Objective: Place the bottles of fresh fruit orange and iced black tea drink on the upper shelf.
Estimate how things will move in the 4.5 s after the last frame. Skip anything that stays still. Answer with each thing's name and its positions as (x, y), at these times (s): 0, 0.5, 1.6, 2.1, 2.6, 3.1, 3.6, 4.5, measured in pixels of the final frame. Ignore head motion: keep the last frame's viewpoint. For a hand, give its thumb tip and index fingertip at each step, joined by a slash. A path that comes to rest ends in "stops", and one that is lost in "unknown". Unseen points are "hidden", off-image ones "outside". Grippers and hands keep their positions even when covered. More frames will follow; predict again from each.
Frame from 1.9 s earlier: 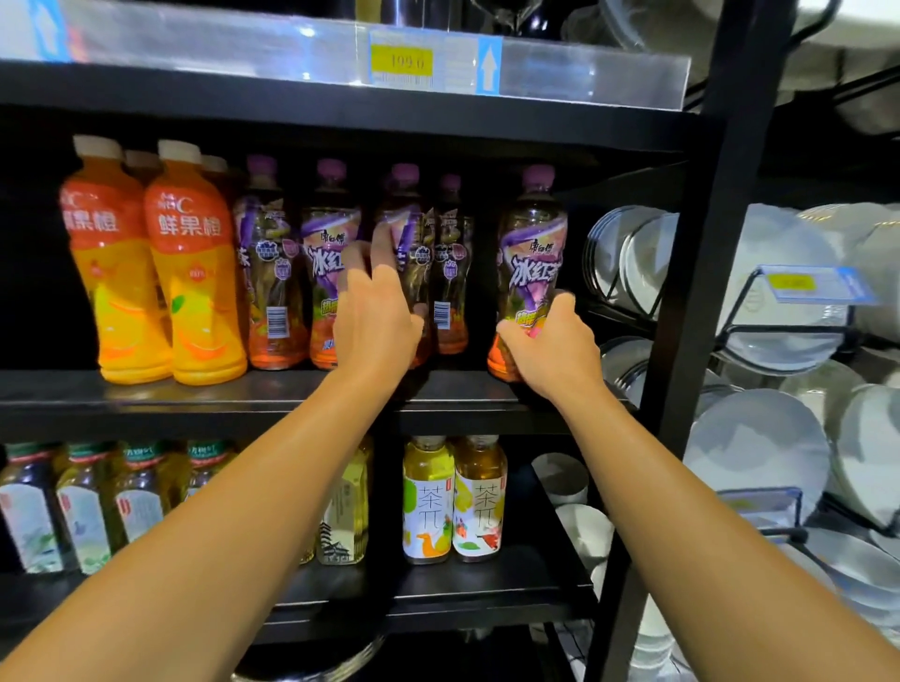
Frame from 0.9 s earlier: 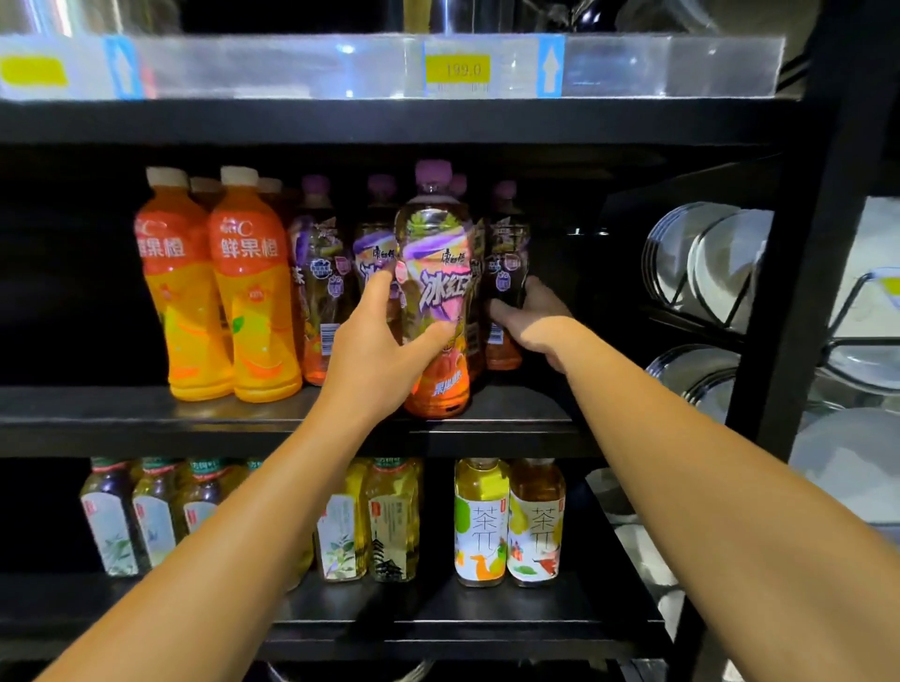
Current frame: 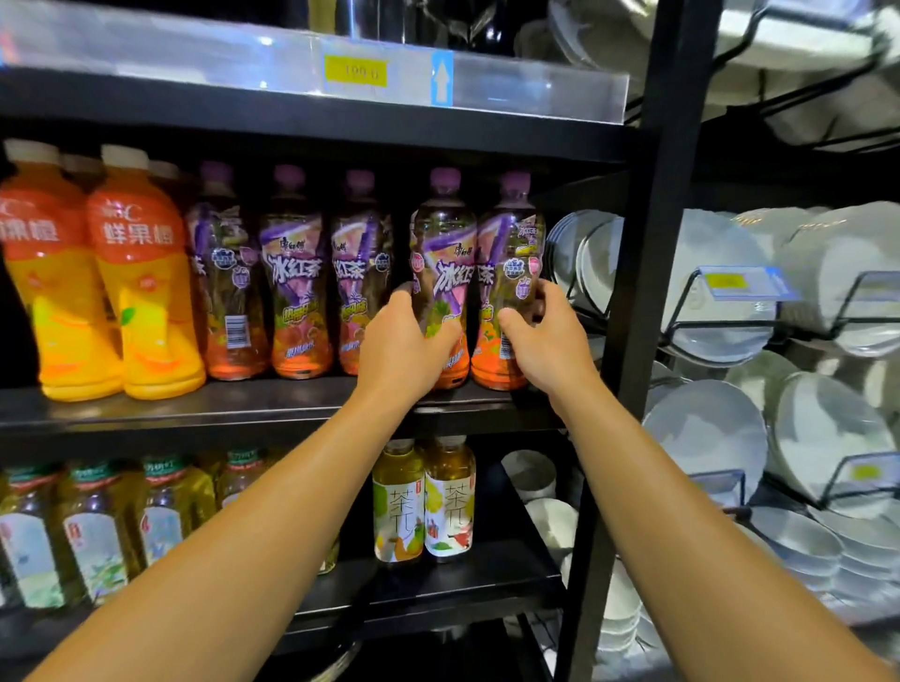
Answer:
purple-capped iced tea bottle: (444, 278) (444, 273) (434, 263) (434, 263) hidden hidden hidden hidden
purple-capped iced tea bottle: (509, 278) (500, 272) (484, 265) (484, 265) hidden hidden hidden hidden
purple-capped iced tea bottle: (294, 274) (294, 274) (294, 274) (301, 270) (410, 278) (432, 275) stops
purple-capped iced tea bottle: (360, 274) (360, 274) (360, 274) (345, 268) (467, 279) (494, 275) (490, 270) (470, 266)
left hand: (454, 317)/(412, 293) (443, 326)/(407, 281) (365, 296)/(340, 262) (312, 313)/(271, 291) (414, 319)/(399, 319) (432, 313)/(406, 326) (429, 311)/(400, 298) (265, 312)/(217, 273)
right hand: (502, 307)/(522, 280) (489, 311)/(515, 279) (434, 281)/(442, 280) (356, 300)/(403, 264) (470, 314)/(489, 288) (487, 304)/(516, 282) (481, 299)/(509, 279) (318, 296)/(381, 250)

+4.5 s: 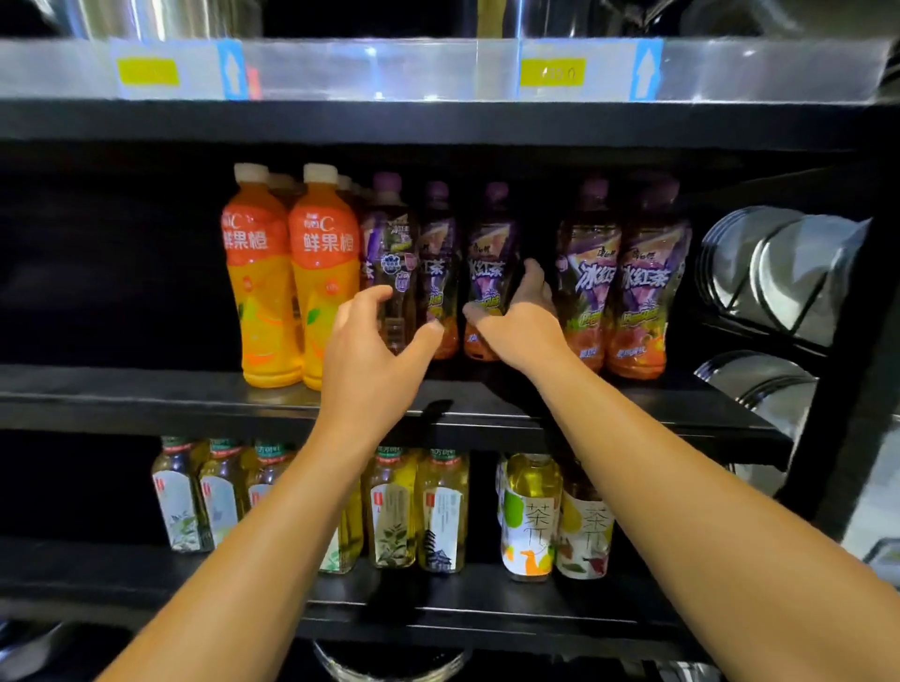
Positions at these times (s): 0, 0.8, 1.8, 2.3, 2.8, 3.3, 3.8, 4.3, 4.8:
purple-capped iced tea bottle: (388, 267) (388, 267) (413, 281) (588, 297) (694, 294) (680, 289) (677, 287) (691, 277) (667, 281)
purple-capped iced tea bottle: (491, 270) (455, 291) (294, 295) (487, 295) (603, 293) (605, 287) (607, 285) (595, 278) (595, 278)
purple-capped iced tea bottle: (437, 267) (437, 267) (437, 267) (437, 267) (437, 267) (437, 267) (437, 267) (434, 267) (467, 279)
left hand: (433, 318)/(389, 279) (475, 287)/(454, 261) (318, 283)/(300, 251) (508, 286)/(490, 255) (625, 283)/(582, 276) (627, 280)/(572, 256) (625, 281)/(565, 250) (451, 275)/(392, 268) (488, 317)/(453, 299)
right hand: (469, 302)/(529, 256) (451, 344)/(460, 308) (404, 305)/(428, 314) (573, 329)/(589, 342) (675, 323)/(702, 336) (663, 314)/(684, 322) (656, 314)/(681, 316) (623, 314)/(689, 251) (547, 304)/(577, 261)

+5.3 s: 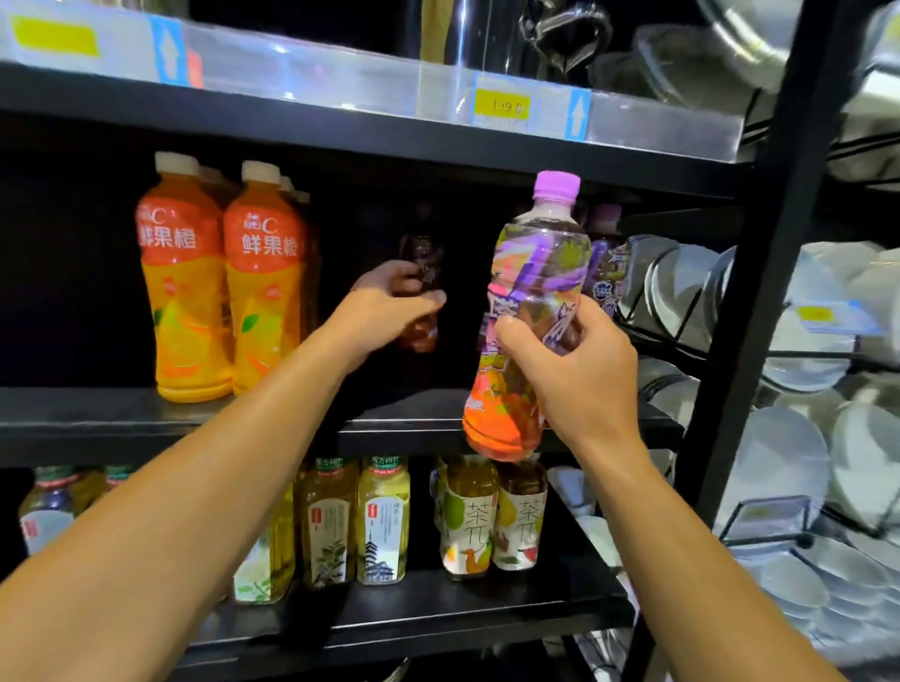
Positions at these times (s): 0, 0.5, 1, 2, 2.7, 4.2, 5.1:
purple-capped iced tea bottle: (529, 316) (564, 317) (556, 314) (487, 301) (468, 295) stops
purple-capped iced tea bottle: (419, 278) (421, 277) (449, 287) hidden hidden hidden hidden
left hand: (441, 295)/(419, 271) (437, 310)/(418, 324) (467, 342)/(441, 327) (467, 276)/(452, 252) (474, 324)/(432, 254) (472, 365)/(435, 345) (428, 447)/(421, 402)
right hand: (504, 321)/(521, 309) (541, 334)/(560, 311) (533, 324)/(548, 308) (468, 322)/(516, 288) (478, 420)/(485, 406) (476, 428)/(486, 400) (469, 446)/(490, 412)

